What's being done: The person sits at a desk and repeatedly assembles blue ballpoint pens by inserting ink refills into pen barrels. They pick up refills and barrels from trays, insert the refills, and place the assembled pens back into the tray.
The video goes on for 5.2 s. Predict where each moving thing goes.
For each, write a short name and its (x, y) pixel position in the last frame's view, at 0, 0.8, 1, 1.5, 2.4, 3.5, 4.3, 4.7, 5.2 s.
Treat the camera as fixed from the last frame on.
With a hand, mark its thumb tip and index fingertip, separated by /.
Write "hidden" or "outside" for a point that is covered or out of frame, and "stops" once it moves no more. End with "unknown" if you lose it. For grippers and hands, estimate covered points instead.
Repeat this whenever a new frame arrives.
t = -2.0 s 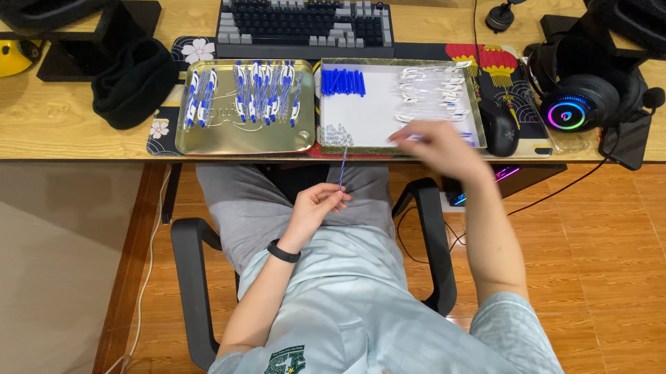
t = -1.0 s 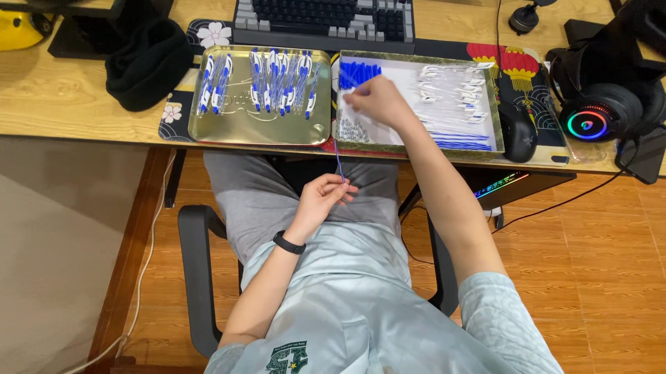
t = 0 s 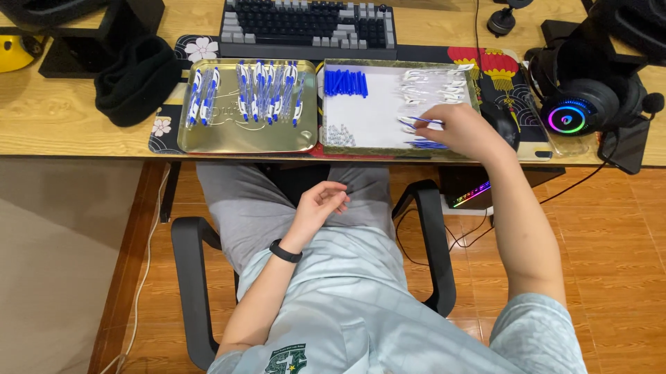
thin blue ink refill: (425, 121) (462, 115) (462, 100) (505, 137) (479, 141) (385, 155) (336, 191) (342, 173) (343, 182)
clear pen with white clip: (243, 90) (243, 90) (243, 90) (241, 89) (221, 96) (318, 191) (306, 177) (320, 188) (317, 188)
left hand: (344, 195)/(345, 186) (327, 186)/(330, 176) (273, 152)/(275, 142) (250, 111)/(250, 97) (218, 115)/(202, 90) (316, 181)/(316, 170) (300, 174)/(295, 167) (320, 184)/(316, 175) (313, 180)/(313, 171)
right hand: (419, 135)/(417, 127) (453, 121)/(452, 119) (455, 110)/(445, 109) (507, 128)/(481, 126) (480, 133)/(455, 134) (381, 152)/(369, 151) (322, 188)/(315, 181) (329, 181)/(321, 178) (330, 184)/(324, 180)

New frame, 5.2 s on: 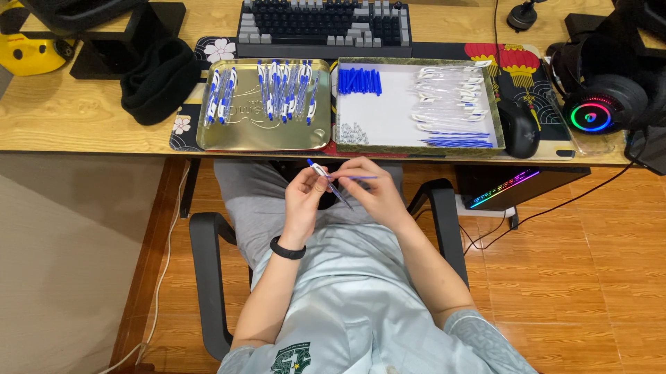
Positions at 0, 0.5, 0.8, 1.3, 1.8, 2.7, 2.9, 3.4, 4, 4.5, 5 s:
thin blue ink refill: (354, 178) (353, 172) (369, 170) (444, 153) (438, 69) (394, 57) (399, 56) (375, 171) (399, 156) (375, 167) (458, 144)
clear pen with white clip: (329, 183) (333, 187) (337, 186) (341, 188) (346, 189) (348, 192) (343, 196) (340, 192) (355, 170) (353, 156) (437, 109)
blue pen plunger: hidden hidden (351, 173) (409, 144) (403, 75) hidden hidden hidden hidden hidden hidden
left hand: (325, 175)/(325, 167) (342, 184)/(331, 183) (346, 186)/(334, 184) (349, 187)/(348, 180) (352, 190)/(352, 183) (353, 193)/(354, 186) (346, 189)/(347, 175) (325, 175)/(323, 163) (333, 179)/(335, 172) (346, 190)/(349, 180) (355, 198)/(357, 188)
right hand: (341, 179)/(335, 175) (338, 182)/(336, 173) (347, 176)/(345, 170) (407, 150)/(407, 139) (404, 87)/(406, 81) (395, 73)/(393, 90) (396, 72)/(391, 87) (361, 179)/(351, 174) (370, 167)/(367, 161) (347, 173)/(347, 162) (417, 129)/(419, 109)

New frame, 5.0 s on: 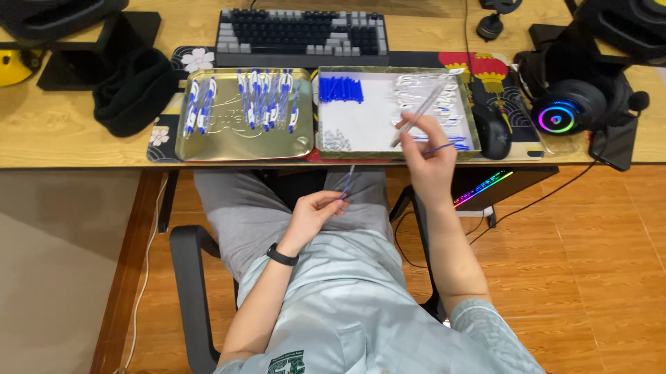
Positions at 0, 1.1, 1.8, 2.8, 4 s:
thin blue ink refill: (439, 148) (404, 146) hidden (337, 177) (449, 122)
thin blue ink refill: (348, 182) (347, 179) (340, 173) (320, 181) (429, 139)
left hand: (341, 203)/(343, 194) (342, 203)/(344, 194) (338, 200)/(340, 190) (334, 195)/(331, 184) (331, 192)/(334, 184)
right hand: (400, 134)/(401, 114) (386, 146)/(377, 138) (335, 116)/(335, 107) (329, 185)/(316, 181) (441, 137)/(442, 134)

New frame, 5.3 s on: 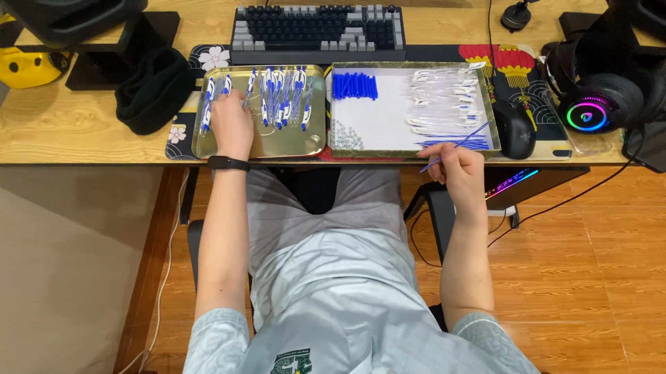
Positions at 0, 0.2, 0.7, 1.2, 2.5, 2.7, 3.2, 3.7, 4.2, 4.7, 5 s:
thin blue ink refill: (455, 146) (447, 147) (419, 152) (391, 163) (358, 192) (356, 195) (356, 190) (366, 173) (353, 184) (380, 179) (428, 159)
clear pen with white clip: (249, 91) (245, 77) (339, 174) (366, 210) (325, 182) (321, 182) (326, 183) (332, 187) (332, 193) (342, 194) (344, 196)
blue pen plunger: hidden hidden hidden hidden hidden hidden hidden hidden hidden (354, 184) (392, 150)
left hand: (243, 110)/(243, 101) (242, 106)/(238, 89) (330, 194)/(327, 171) (355, 200)/(359, 192) (323, 183)/(322, 174) (320, 182)/(320, 173) (325, 184)/(323, 174) (334, 187)/(333, 180) (342, 193)/(332, 190) (349, 197)/(346, 190) (349, 197)/(349, 189)
right hand: (448, 144)/(423, 154) (438, 145)/(418, 162) (402, 159)/(390, 170) (371, 164)/(359, 173) (332, 184)/(329, 180) (329, 187)/(326, 182) (333, 186)/(330, 183) (346, 176)/(335, 177) (335, 186)/(331, 178) (356, 176)/(350, 175) (394, 154)/(392, 146)

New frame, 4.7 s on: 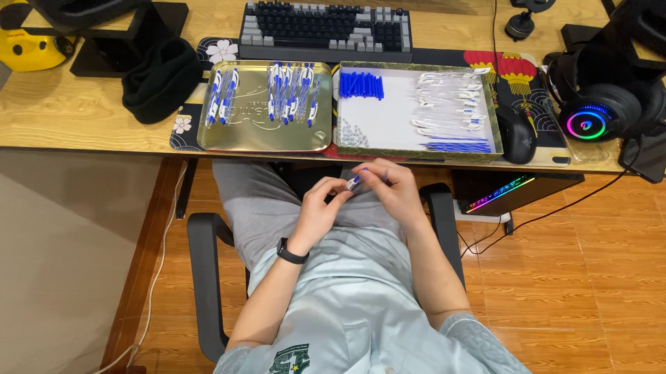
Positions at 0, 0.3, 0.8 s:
thin blue ink refill: (385, 175) (432, 156) (433, 76)
blue pen plunger: (359, 178) (397, 147) (402, 79)
right hand: (361, 171)/(355, 169) (399, 150)/(397, 142) (404, 90)/(406, 82)

